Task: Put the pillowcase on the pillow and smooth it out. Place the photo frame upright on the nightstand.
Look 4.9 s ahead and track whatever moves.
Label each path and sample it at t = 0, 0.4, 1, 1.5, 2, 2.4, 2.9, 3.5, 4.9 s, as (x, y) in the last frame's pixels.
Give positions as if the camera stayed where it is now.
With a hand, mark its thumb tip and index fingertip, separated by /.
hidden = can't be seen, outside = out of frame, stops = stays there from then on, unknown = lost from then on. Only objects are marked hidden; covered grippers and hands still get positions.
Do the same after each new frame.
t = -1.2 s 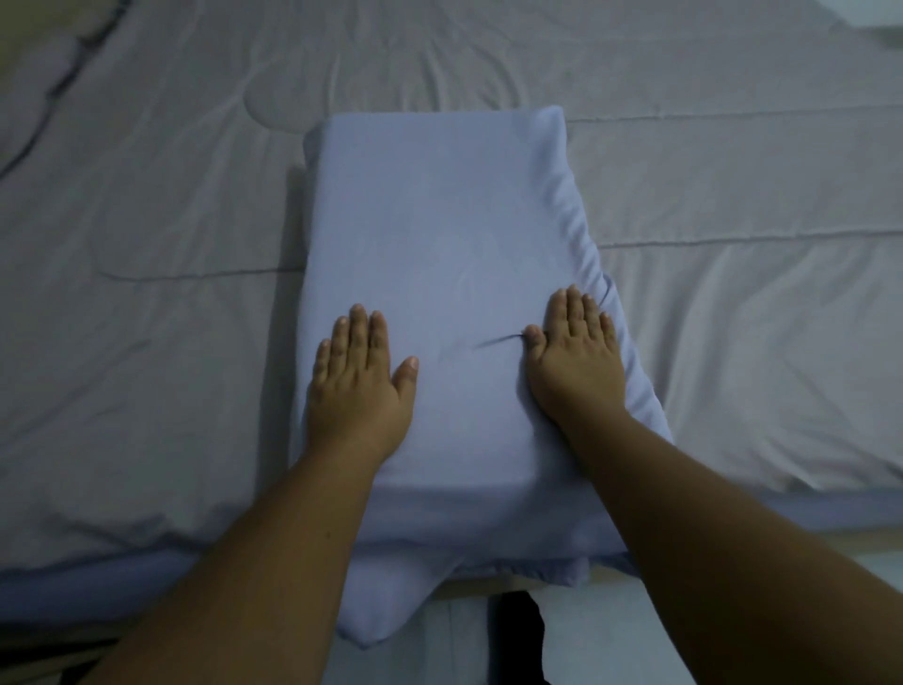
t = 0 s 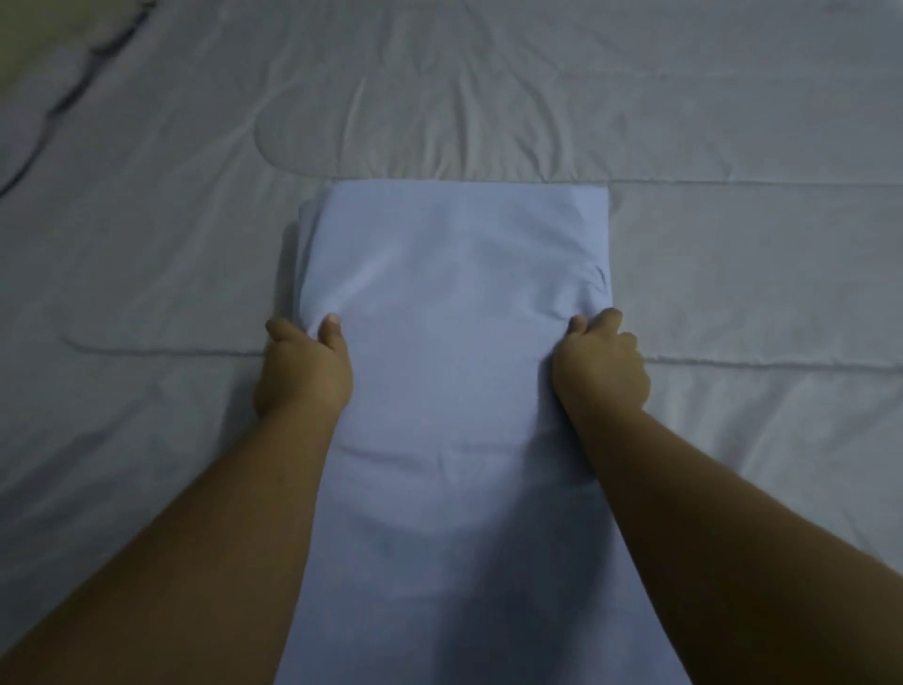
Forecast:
pillow in lavender pillowcase: (459, 452) (421, 409) outside outside outside outside outside outside hidden
left hand: (328, 316)/(288, 332) (285, 267)/(285, 299) outside outside outside outside outside outside outside
right hand: (585, 318)/(605, 325) (542, 269)/(562, 278) (84, 211)/(117, 213) outside/(42, 240) outside/(40, 296) outside outside outside outside

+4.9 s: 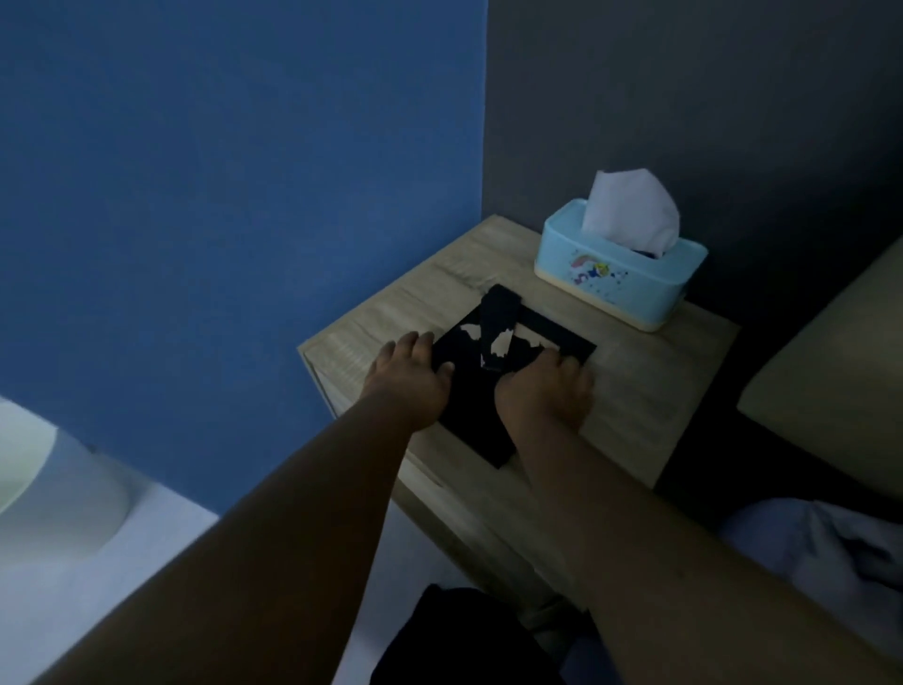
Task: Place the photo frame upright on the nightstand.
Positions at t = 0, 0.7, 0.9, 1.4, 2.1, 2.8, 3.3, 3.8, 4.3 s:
black-backed photo frame: (497, 371) (492, 358) (481, 337) (457, 294) (443, 296) (445, 258) (505, 274) (505, 293) (507, 295)
left hand: (451, 359)/(426, 327) (419, 338)/(415, 314) (409, 313)/(377, 286) (409, 281)/(404, 261) (398, 263)/(402, 230) (424, 235)/(415, 211) (492, 182)/(474, 198) (450, 228)/(442, 242) (456, 236)/(443, 253)
right hand: (512, 373)/(555, 350) (540, 379)/(556, 377) (521, 373)/(544, 365) (516, 333)/(547, 336) (503, 319)/(484, 282) (463, 321)/(466, 289) (542, 306)/(523, 304) (564, 306)/(542, 313) (565, 314)/(544, 329)

